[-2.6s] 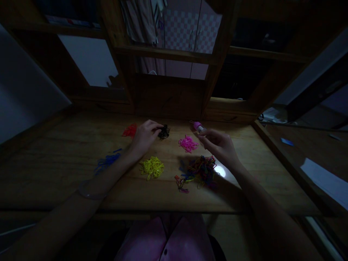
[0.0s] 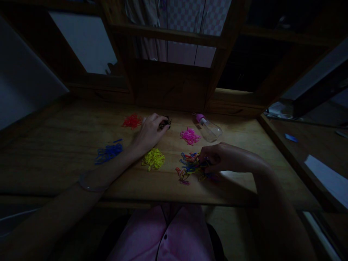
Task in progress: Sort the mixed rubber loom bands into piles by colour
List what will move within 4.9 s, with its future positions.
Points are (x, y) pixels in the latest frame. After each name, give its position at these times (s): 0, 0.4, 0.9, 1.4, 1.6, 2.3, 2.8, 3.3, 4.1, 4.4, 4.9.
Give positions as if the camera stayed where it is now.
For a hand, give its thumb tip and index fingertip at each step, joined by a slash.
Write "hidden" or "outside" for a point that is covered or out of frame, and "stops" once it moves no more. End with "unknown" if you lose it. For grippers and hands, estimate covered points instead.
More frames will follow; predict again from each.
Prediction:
left hand: (168, 126)/(168, 121) (171, 129)/(172, 129) (175, 133)/(173, 136) (177, 134)/(174, 138) (177, 135)/(174, 138) stops
right hand: (207, 171)/(204, 165) (210, 167)/(208, 170) (207, 169)/(203, 170) (212, 165)/(209, 164) (213, 167)/(207, 166) (209, 166)/(205, 166) (208, 169)/(206, 167) (208, 168)/(205, 169) (212, 173)/(208, 171) (213, 175)/(208, 172) (207, 169)/(206, 166)

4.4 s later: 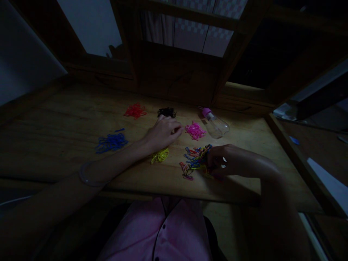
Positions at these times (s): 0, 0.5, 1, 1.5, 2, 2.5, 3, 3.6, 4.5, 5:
pile of mixed-colour loom bands: (200, 159) (200, 160) (210, 161) stops
small tangle of loom bands: hidden (207, 153) (207, 145) (200, 139) (202, 135) (203, 137) (198, 140) hidden hidden hidden
left hand: (183, 129)/(181, 133) (185, 130)/(181, 134) (199, 155)/(201, 146) (198, 144)/(197, 141) (197, 143)/(196, 141) (170, 116)/(173, 113) (197, 144)/(194, 143) (191, 131)/(194, 110) (195, 144)/(204, 131) (182, 128)/(190, 124)
right hand: (217, 173)/(212, 169) (212, 165)/(211, 162) (205, 148)/(207, 141) (200, 142)/(202, 141) (202, 140)/(203, 135) (201, 139)/(200, 138) (199, 139)/(196, 139) (208, 127)/(200, 128) (201, 135)/(199, 148) (201, 138)/(192, 138)

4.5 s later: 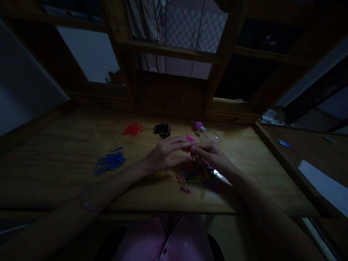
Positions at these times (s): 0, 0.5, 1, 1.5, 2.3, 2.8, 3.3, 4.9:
left hand: (188, 157)/(196, 145) (176, 143)/(183, 139) (156, 127)/(163, 119) (176, 150)/(187, 146) (178, 153)/(187, 151) (180, 155)/(187, 154) (189, 167)/(190, 165) (156, 130)/(156, 132)
right hand: (193, 148)/(193, 160) (193, 151)/(186, 151) (210, 145)/(204, 143) (214, 168)/(209, 162) (217, 164)/(214, 161) (221, 167)/(218, 163) (217, 171)/(215, 166) (213, 157)/(211, 156)

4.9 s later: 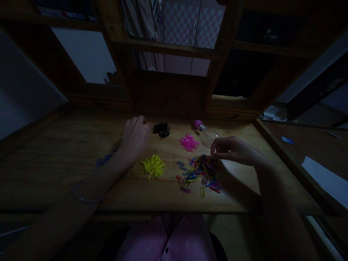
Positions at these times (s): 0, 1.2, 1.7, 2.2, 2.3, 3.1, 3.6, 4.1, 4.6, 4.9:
left hand: (154, 130)/(154, 132) (179, 145)/(181, 145) unknown
right hand: (212, 156)/(211, 155) (192, 157)/(190, 153) (128, 143)/(123, 139) (123, 140)/(121, 138) (146, 133)/(142, 132) (203, 176)/(196, 176) (206, 175)/(203, 170) (211, 194)/(198, 188) (210, 190)/(203, 190) (220, 180)/(213, 174)

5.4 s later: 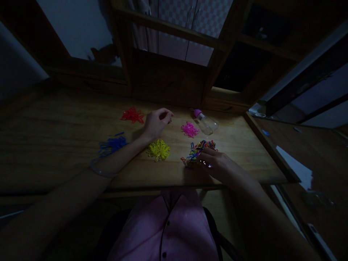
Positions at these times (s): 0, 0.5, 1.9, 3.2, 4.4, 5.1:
left hand: (171, 114)/(174, 116) (172, 114)/(174, 117) (172, 113)/(174, 116) (165, 106)/(169, 110) (167, 109)/(171, 112) (167, 109)/(171, 112)
right hand: (203, 162)/(199, 165) (199, 162)/(196, 163) (200, 157)/(196, 153) (189, 140)/(180, 136) (196, 158)/(190, 158) (201, 156)/(197, 155)

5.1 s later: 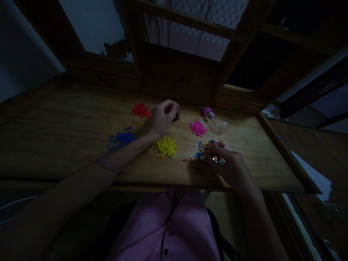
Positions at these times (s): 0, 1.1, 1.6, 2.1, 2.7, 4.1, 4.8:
right hand: (210, 157)/(205, 155) (224, 156)/(218, 151) (216, 157)/(210, 155) (215, 155)/(215, 154) (221, 152)/(223, 151) (218, 156)/(217, 156) (208, 158)/(208, 158)

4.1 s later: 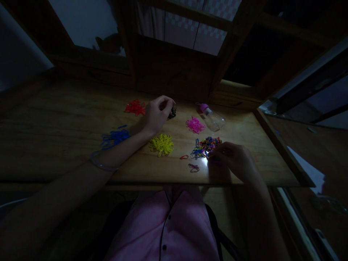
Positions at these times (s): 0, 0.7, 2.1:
right hand: (214, 152)/(214, 152) (205, 155)/(205, 154) (179, 140)/(174, 133)

